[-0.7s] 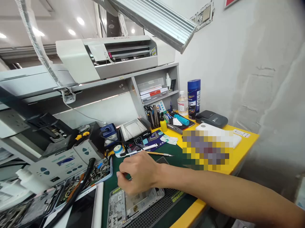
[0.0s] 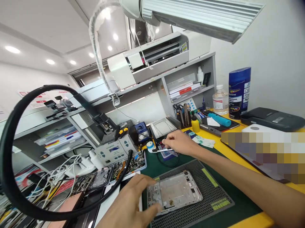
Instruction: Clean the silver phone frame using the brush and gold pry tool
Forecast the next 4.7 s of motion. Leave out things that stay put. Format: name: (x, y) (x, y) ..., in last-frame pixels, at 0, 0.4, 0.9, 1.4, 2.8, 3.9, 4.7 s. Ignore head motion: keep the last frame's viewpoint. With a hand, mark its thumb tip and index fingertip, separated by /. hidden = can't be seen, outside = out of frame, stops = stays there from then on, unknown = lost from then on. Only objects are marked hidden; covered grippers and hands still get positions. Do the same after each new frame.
silver phone frame: (174, 193) (176, 192) (176, 193) (176, 194) (164, 162) (163, 182) (165, 193)
left hand: (155, 204)/(158, 188) (165, 209)/(165, 177) (162, 209)/(160, 177) unknown
right hand: (161, 144)/(163, 141) (165, 144)/(166, 142) (167, 156)/(170, 157) (173, 178)/(174, 176) (159, 166)/(158, 161) (155, 180)/(158, 185) (162, 183)/(175, 188)

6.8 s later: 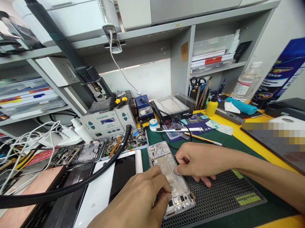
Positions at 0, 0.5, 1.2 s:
left hand: (164, 195)/(169, 203) (166, 202)/(170, 205) (166, 187)/(169, 192)
right hand: (178, 174)/(191, 173) (176, 168)/(189, 172) (178, 163)/(188, 167)

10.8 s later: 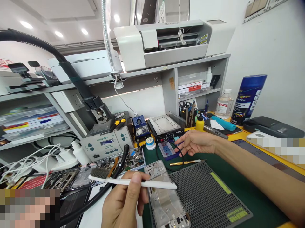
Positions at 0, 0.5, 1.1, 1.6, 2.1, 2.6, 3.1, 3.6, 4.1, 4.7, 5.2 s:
white toothbrush: hidden hidden (137, 181) (135, 180) (134, 179) (136, 178) (137, 178) (142, 182) (143, 182) (143, 182) (146, 177)
gold pry tool: (185, 163) (185, 163) (185, 163) (185, 163) (181, 158) (185, 137) (175, 151) (173, 164) stops

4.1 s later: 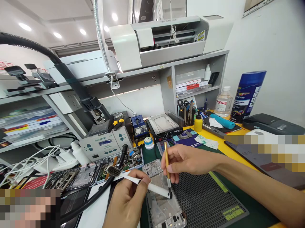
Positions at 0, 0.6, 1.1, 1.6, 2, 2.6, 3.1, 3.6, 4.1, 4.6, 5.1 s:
white toothbrush: (139, 181) (139, 181) (142, 177) (142, 173) (143, 173) (143, 173) (143, 173) (143, 172) (144, 173) (144, 176) (144, 172)
gold pry tool: (168, 165) (168, 163) (168, 165) (169, 163) (165, 167) (165, 169) (165, 170) (166, 171) (168, 168) (170, 157) (171, 152)
left hand: (151, 174)/(149, 187) (158, 176)/(151, 187) (160, 177)/(154, 179) (158, 176)/(152, 191) (156, 176)/(150, 193) (156, 177)/(151, 191) (155, 176)/(150, 191) (156, 177)/(150, 193) (158, 176)/(152, 189) (157, 179)/(153, 182) (155, 177)/(151, 169)
right hand: (162, 173)/(162, 172) (163, 169)/(164, 170) (162, 173)/(163, 172) (162, 170)/(163, 170) (160, 175)/(163, 173) (162, 179)/(165, 175) (165, 181)/(166, 179) (167, 182)/(168, 181) (168, 178)/(166, 179) (166, 169)/(171, 169) (167, 166)/(174, 169)

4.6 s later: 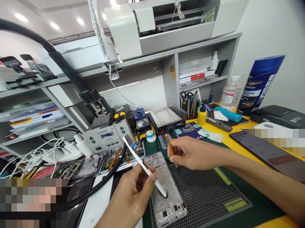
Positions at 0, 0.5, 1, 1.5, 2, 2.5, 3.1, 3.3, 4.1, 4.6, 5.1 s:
white toothbrush: (145, 168) (145, 164) (145, 162) (145, 161) (146, 162) (145, 163) (136, 165) (136, 166) (170, 139) (175, 139) (175, 139)
gold pry tool: (172, 150) (173, 144) (171, 153) (170, 149) (175, 138) (185, 136) (164, 152) (165, 164) (184, 133) (195, 111) (180, 172)
left hand: (158, 171)/(155, 174) (157, 169)/(153, 161) (156, 170)/(153, 162) (156, 170)/(152, 161) (157, 171)/(155, 162) (155, 166)/(152, 161) (157, 167)/(157, 161) (160, 171)/(157, 161) (140, 157)/(139, 157) (139, 157)/(139, 162) (155, 200)/(166, 203)
right hand: (168, 161)/(173, 162) (169, 159)/(176, 161) (166, 170)/(174, 173) (163, 163)/(169, 166) (166, 148)/(177, 153) (187, 145)/(188, 142) (162, 159)/(166, 165) (159, 178)/(168, 179) (184, 139)/(183, 134) (179, 119)/(178, 117) (165, 201)/(175, 190)

